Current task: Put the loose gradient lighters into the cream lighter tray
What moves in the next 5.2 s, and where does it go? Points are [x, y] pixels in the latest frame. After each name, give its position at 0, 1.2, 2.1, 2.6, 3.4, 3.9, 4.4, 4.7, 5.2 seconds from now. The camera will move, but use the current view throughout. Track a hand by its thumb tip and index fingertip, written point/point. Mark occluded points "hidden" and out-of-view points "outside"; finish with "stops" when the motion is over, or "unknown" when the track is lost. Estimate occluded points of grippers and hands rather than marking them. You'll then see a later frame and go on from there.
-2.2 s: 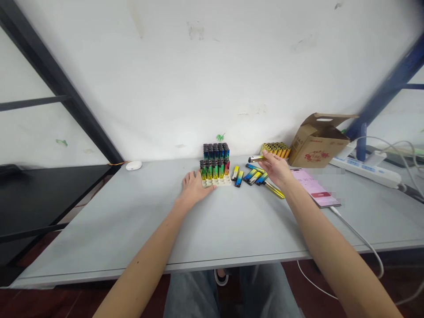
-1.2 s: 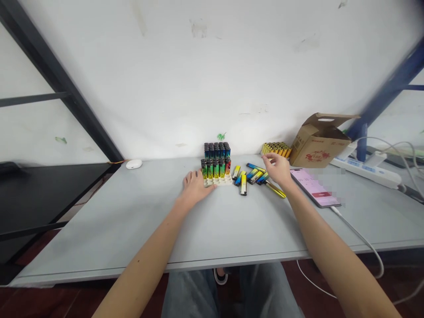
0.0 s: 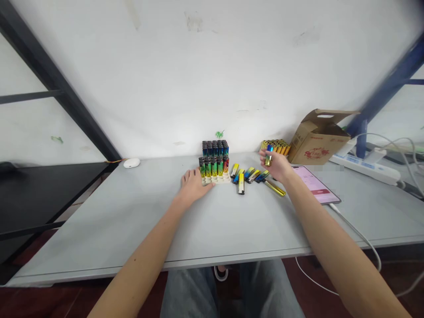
blue gradient lighter: [268, 155] [255, 164] [251, 164] [251, 163] [240, 164] [233, 167] [231, 167] [228, 165] [228, 165]
right hand: [265, 152]/[265, 151] [252, 152]/[257, 167] [248, 158]/[252, 168] [253, 150]/[250, 166] [240, 161]/[240, 158] [234, 167]/[236, 164] [232, 166]/[232, 163] [232, 165]/[234, 159] [247, 178]/[238, 174]

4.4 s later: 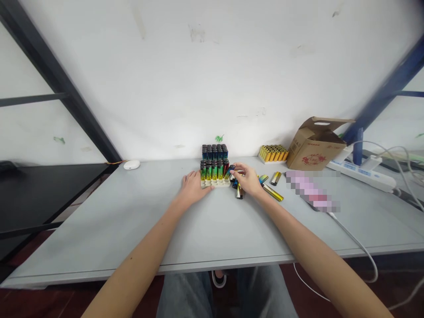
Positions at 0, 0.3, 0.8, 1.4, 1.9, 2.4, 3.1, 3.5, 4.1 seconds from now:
yellow-silver gradient lighter: [239, 191] [239, 191] [239, 191] [237, 188] [250, 167] [248, 166] [228, 182] [210, 175] [209, 175]
left hand: [212, 186]/[205, 177] [212, 186]/[205, 174] [212, 187]/[202, 177] [210, 183]/[197, 167] [219, 181]/[219, 170] [217, 179]/[219, 174] [233, 188]/[234, 183] [217, 173]/[216, 175] [205, 163]/[211, 175]
right hand: [231, 171]/[231, 167] [231, 169]/[232, 163] [245, 183]/[236, 178] [244, 187]/[235, 188] [244, 167]/[245, 166] [254, 158]/[242, 159] [229, 181]/[228, 179] [250, 156]/[241, 163] [253, 155]/[243, 164]

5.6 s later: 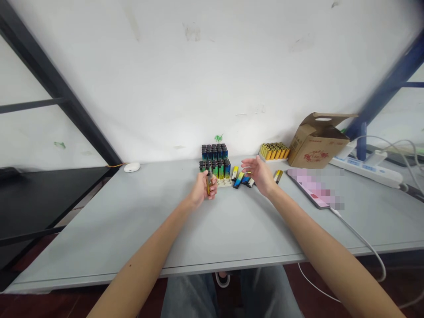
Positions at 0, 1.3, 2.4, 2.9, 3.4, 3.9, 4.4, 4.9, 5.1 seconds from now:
yellow-silver gradient lighter: [209, 184] [208, 172] [203, 171] [203, 173] stops
yellow-silver gradient lighter: [251, 183] [251, 183] [251, 183] [251, 183] [251, 183] [251, 183] [251, 183] [253, 178] [255, 175]
left hand: [208, 172]/[212, 183] [210, 169]/[212, 165] [207, 175]/[205, 170] [205, 176]/[203, 170] [205, 177]/[202, 171] [205, 179]/[198, 165] [212, 188]/[202, 170] [211, 187]/[201, 168] [210, 183]/[196, 164]
right hand: [256, 153]/[244, 163] [262, 150]/[248, 160] [255, 153]/[245, 163] [253, 155]/[245, 162] [254, 156]/[248, 161] [245, 165]/[241, 168] [256, 166]/[253, 163] [248, 185]/[251, 168] [248, 178]/[251, 163]

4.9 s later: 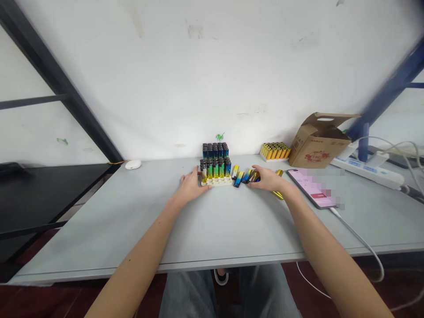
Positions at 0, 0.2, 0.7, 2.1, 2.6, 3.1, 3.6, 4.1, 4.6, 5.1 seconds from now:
yellow-silver gradient lighter: [254, 177] [255, 174] [233, 179] [210, 174] [204, 176] [209, 183] [212, 185] [215, 185] [219, 186] [224, 188]
left hand: [211, 185]/[202, 167] [211, 182]/[197, 162] [230, 185]/[232, 176] [214, 166]/[214, 178] [208, 163]/[214, 170] [210, 171]/[211, 183] [214, 176]/[215, 182] [218, 177]/[218, 185] [226, 177]/[224, 184] [234, 187]/[240, 189]
right hand: [248, 184]/[251, 167] [249, 177]/[251, 162] [242, 172]/[225, 167] [261, 156]/[245, 160] [257, 150]/[244, 154] [258, 151]/[247, 157] [257, 154]/[247, 157] [258, 153]/[247, 158] [258, 150]/[248, 158] [231, 175]/[226, 174]

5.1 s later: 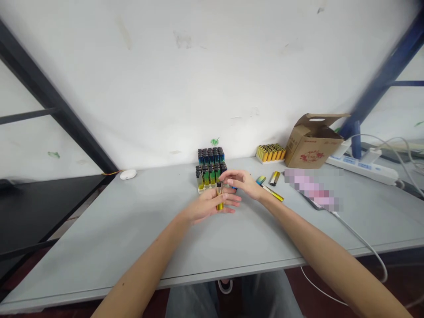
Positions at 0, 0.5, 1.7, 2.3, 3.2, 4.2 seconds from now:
yellow-silver gradient lighter: [219, 196] [222, 180] [207, 182] stops
yellow-silver gradient lighter: [230, 177] [230, 177] [230, 177] [230, 177] [233, 182] [247, 167]
left hand: [230, 194]/[237, 195] [226, 190]/[226, 183] [201, 179]/[207, 175] [200, 180]/[203, 173] [196, 176]/[196, 168] [193, 175]/[195, 172]
right hand: [227, 181]/[221, 180] [227, 177]/[226, 173] [209, 178]/[209, 178] [241, 168]/[235, 167] [238, 181]/[234, 180] [246, 162]/[245, 163]

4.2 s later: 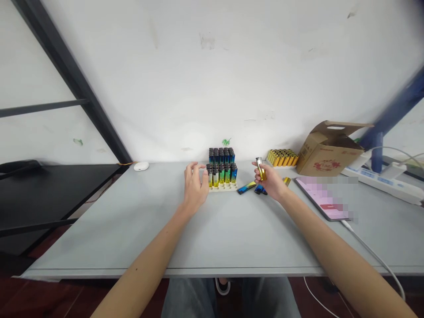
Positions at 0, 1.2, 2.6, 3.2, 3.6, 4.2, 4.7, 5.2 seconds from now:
yellow-silver gradient lighter: [260, 169] [256, 172] [214, 185] [217, 186] [218, 189] [219, 188] [220, 189] [228, 191]
left hand: [204, 172]/[206, 169] [208, 174]/[211, 170] [211, 170]/[215, 184] [217, 177]/[220, 186] [216, 176]/[219, 188] [218, 177]/[221, 188] [218, 175]/[223, 188] [238, 187]/[241, 193]
right hand: [258, 164]/[256, 165] [256, 166]/[245, 167] [268, 163]/[254, 165] [267, 162]/[254, 166] [266, 161]/[251, 167] [266, 161]/[251, 167] [264, 161]/[250, 168] [248, 173]/[239, 174]

